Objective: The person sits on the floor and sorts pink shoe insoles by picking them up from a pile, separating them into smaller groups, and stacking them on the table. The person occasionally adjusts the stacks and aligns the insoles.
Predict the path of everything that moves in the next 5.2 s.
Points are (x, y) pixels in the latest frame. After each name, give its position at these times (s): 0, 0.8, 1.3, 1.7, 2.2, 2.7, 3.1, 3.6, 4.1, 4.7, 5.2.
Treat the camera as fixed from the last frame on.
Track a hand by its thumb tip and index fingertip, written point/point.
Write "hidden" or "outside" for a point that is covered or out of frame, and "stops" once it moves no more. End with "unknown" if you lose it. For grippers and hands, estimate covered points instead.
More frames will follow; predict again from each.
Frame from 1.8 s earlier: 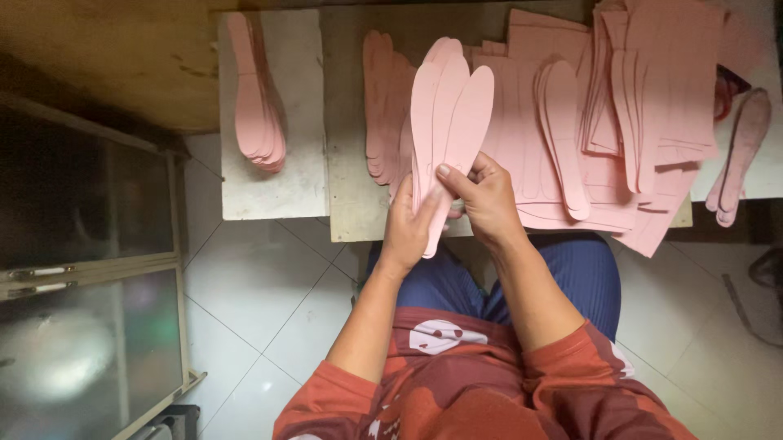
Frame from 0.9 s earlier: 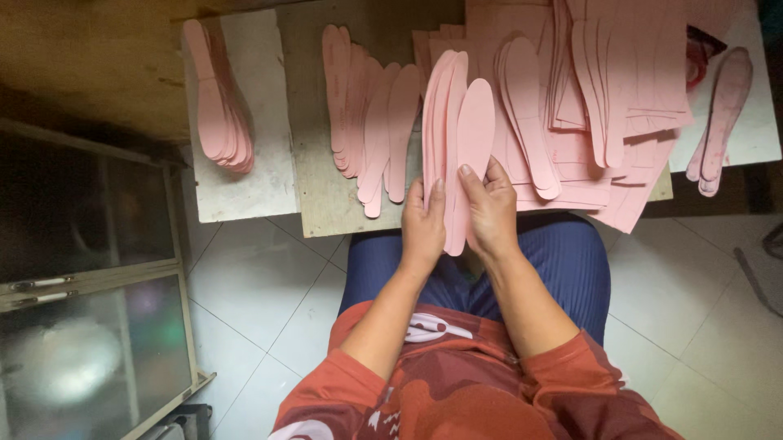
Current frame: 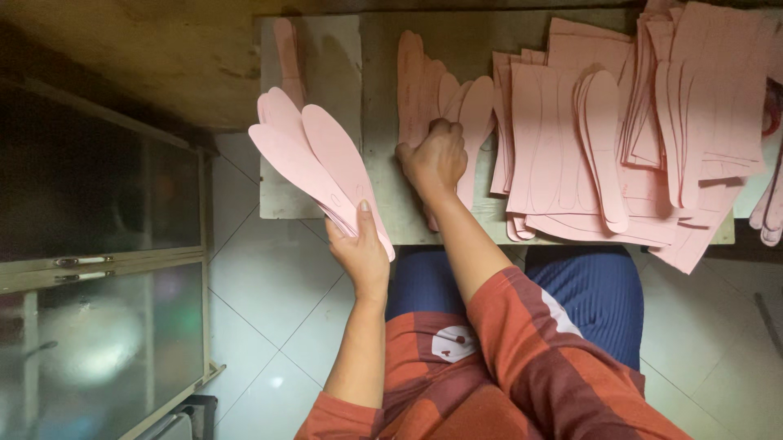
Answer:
fanned bunch of pink insoles: (321, 165) (319, 181) (329, 177) (307, 148) (306, 172) (365, 145) (353, 149) (359, 152) stops
stack of pink insoles: (414, 88) (351, 132) (387, 125) (441, 138) (376, 130) (525, 139) (446, 138) (449, 168) (466, 184) (497, 190) (494, 200)
left hand: (362, 203)/(346, 197) (369, 209)/(348, 201) (370, 202)/(351, 203) (347, 172)/(326, 172) (346, 195)/(319, 192) (387, 166)/(362, 166) (370, 166)/(328, 152) (367, 182)/(338, 157) (438, 190)/(454, 188) (474, 192)/(475, 181) (465, 201)/(460, 186)
right hand: (405, 146)/(435, 125) (383, 184)/(397, 164) (392, 168)/(398, 148) (437, 172)/(434, 162) (380, 175)/(400, 152) (486, 184)/(496, 174) (419, 176)/(425, 171) (437, 193)/(434, 192) (461, 216)/(468, 192) (510, 198)/(504, 188) (525, 196)/(522, 189)

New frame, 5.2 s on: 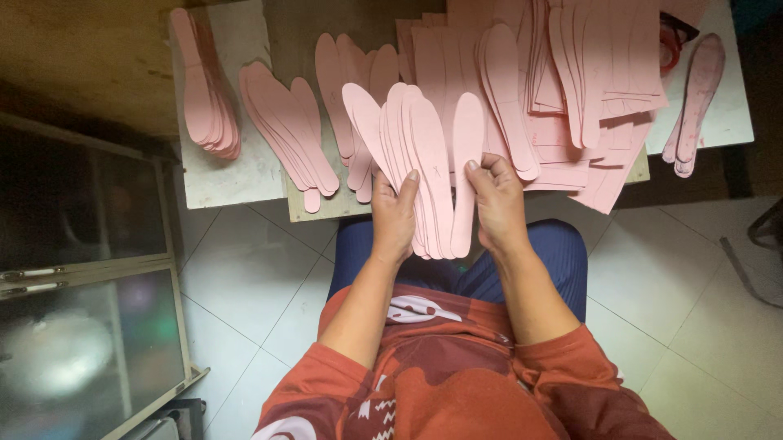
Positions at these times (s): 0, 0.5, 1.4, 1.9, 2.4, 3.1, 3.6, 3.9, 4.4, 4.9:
stack of pink insoles: (418, 165) (422, 168) (412, 173) (391, 170) (401, 169) (388, 169) (410, 169) (409, 167) (391, 173) (361, 171)
few pink insoles: hidden hidden (456, 173) (456, 146) (457, 116) stops
left hand: (414, 175)/(408, 161) (431, 183)/(415, 162) (428, 187)/(398, 168) (416, 180)/(399, 168) (395, 181)/(402, 166) (390, 181)/(401, 167) (404, 179)/(409, 167) (404, 179)/(405, 162) (397, 182)/(391, 168) (369, 180)/(374, 170)
right hand: (469, 162)/(468, 156) (448, 179)/(446, 171) (470, 173)/(453, 163) (461, 144)/(454, 143) (423, 184)/(428, 167) (443, 173)/(446, 157) (440, 175)/(441, 168) (446, 174)/(445, 165) (424, 187)/(419, 178) (443, 127)/(444, 120)

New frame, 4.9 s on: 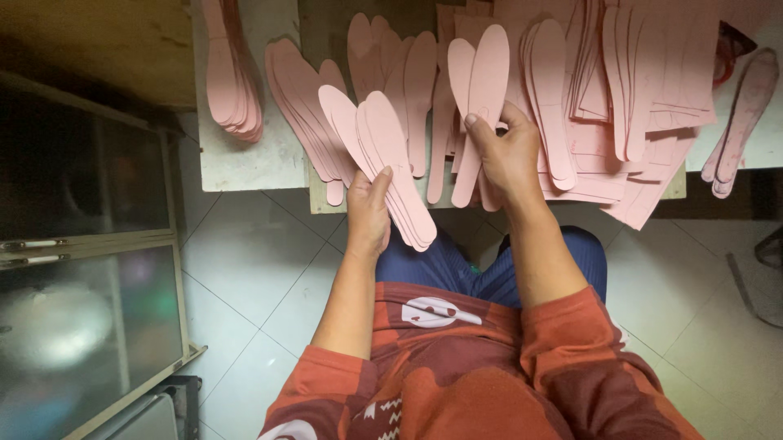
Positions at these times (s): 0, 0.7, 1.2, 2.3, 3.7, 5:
stack of pink insoles: (379, 159) (390, 156) (388, 157) (404, 154) (384, 110) hidden
left hand: (387, 169)/(392, 159) (404, 167)/(401, 155) (397, 167)/(406, 159) (397, 167)/(402, 162) (388, 137)/(405, 131) (390, 134)/(369, 114)
right hand: (472, 120)/(472, 113) (450, 137)/(448, 127) (463, 124)/(470, 102) (443, 161)/(435, 148) (438, 171)/(447, 137) (433, 138)/(430, 125)

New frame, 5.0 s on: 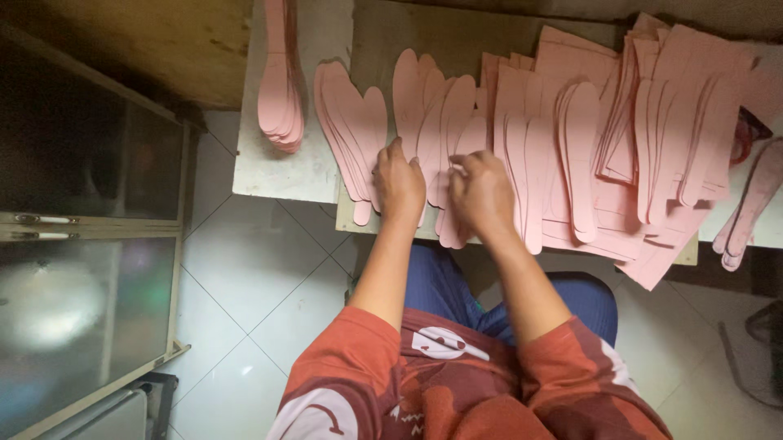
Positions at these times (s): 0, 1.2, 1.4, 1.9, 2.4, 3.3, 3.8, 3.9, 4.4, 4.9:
loose bunch of pink insoles: (428, 122) (435, 130) (407, 125) (373, 133) (383, 140) (387, 140) (386, 148) (401, 148) (397, 145) (366, 146)
few pink insoles: (526, 177) (526, 177) (526, 177) (526, 177) (526, 177) (526, 177) (526, 177) (526, 177) (534, 152) (527, 166)
small stack of pink insoles: (465, 165) (472, 173) (458, 160) (446, 157) (444, 150) (442, 171) (445, 158) (445, 158) (445, 158) (432, 138)
left hand: (415, 160)/(398, 138) (437, 153)/(405, 134) (408, 155)/(382, 138) (381, 172)/(357, 158) (396, 180)/(368, 157) (403, 179)/(397, 162) (397, 187)/(383, 170) (411, 187)/(398, 169) (409, 185)/(396, 169) (385, 182)/(377, 173)
right hand: (457, 170)/(456, 157) (442, 233)/(460, 204) (444, 223)/(455, 195) (457, 207)/(468, 181) (469, 195)/(475, 170) (459, 196)/(463, 187) (530, 195)/(554, 182) (527, 199)/(554, 187) (520, 182)/(529, 172) (425, 181)/(440, 166)

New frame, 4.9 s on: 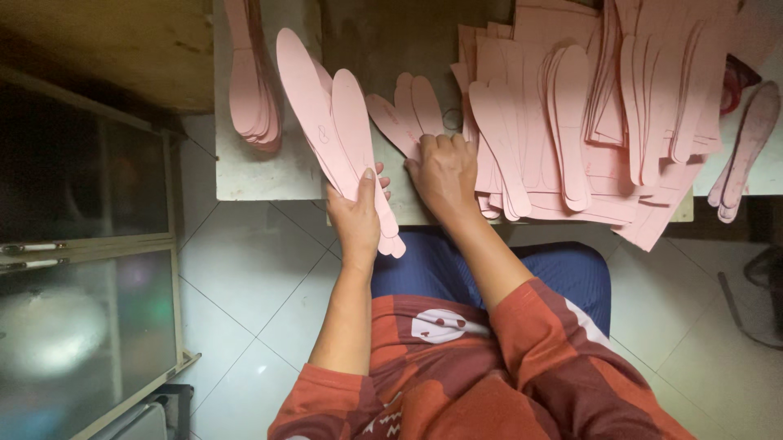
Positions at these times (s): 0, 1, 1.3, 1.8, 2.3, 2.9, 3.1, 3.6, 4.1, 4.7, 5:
loose bunch of pink insoles: (338, 137) (420, 149) (412, 142) (425, 146) (447, 168) (436, 174) (432, 174) (423, 166) (381, 157) (385, 163) (350, 160)
small bunch of pink insoles: hidden (504, 153) (472, 169) (470, 174) (502, 175) (487, 173) (503, 175) (476, 190) (459, 204) (545, 199) (505, 203)
left hand: (368, 171)/(359, 162) (433, 186)/(428, 167) (435, 184)/(426, 162) (427, 181)/(427, 172) (463, 204)/(447, 180) (455, 210)/(436, 187) (453, 204)/(433, 182) (448, 200)/(428, 178) (410, 185)/(400, 175) (370, 180)/(396, 167) (349, 176)/(359, 169)
right hand: (409, 165)/(423, 149) (506, 151)/(499, 150) (473, 168)/(470, 161) (484, 183)/(471, 173) (494, 172)/(502, 157) (492, 177)/(489, 171) (512, 173)/(504, 164) (468, 195)/(471, 182) (448, 207)/(441, 199) (534, 198)/(533, 189) (493, 202)/(490, 196)

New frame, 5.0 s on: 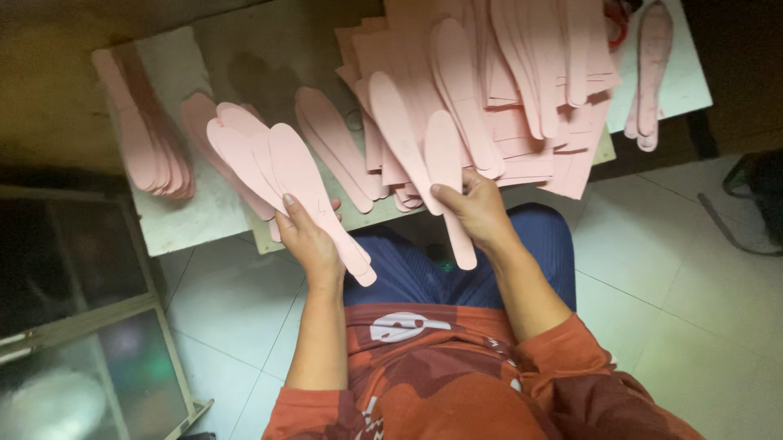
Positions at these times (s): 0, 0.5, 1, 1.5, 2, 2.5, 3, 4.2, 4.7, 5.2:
loose bunch of pink insoles: (284, 183) (283, 187) (274, 193) (305, 178) (324, 171) (328, 162) (311, 173) (284, 175) (266, 186) (295, 175)
small bunch of pink insoles: (448, 186) (402, 197) (376, 180) (384, 187) (424, 174) (402, 187) (389, 210) (431, 169) (373, 156) (400, 166)
left hand: (286, 199)/(298, 190) (299, 206)/(296, 186) (304, 203)/(290, 193) (344, 195)/(324, 185) (332, 200)/(342, 180) (344, 189)/(352, 175) (329, 195)/(328, 181) (295, 202)/(313, 189) (279, 212)/(292, 195) (309, 201)/(314, 187)
right hand: (436, 188)/(433, 182) (390, 202)/(394, 197) (364, 192)/(363, 184) (383, 182)/(379, 171) (413, 168)/(408, 159) (401, 186)/(392, 178) (387, 209)/(375, 203) (423, 171)/(418, 159) (367, 155)/(365, 151) (398, 162)/(388, 157)

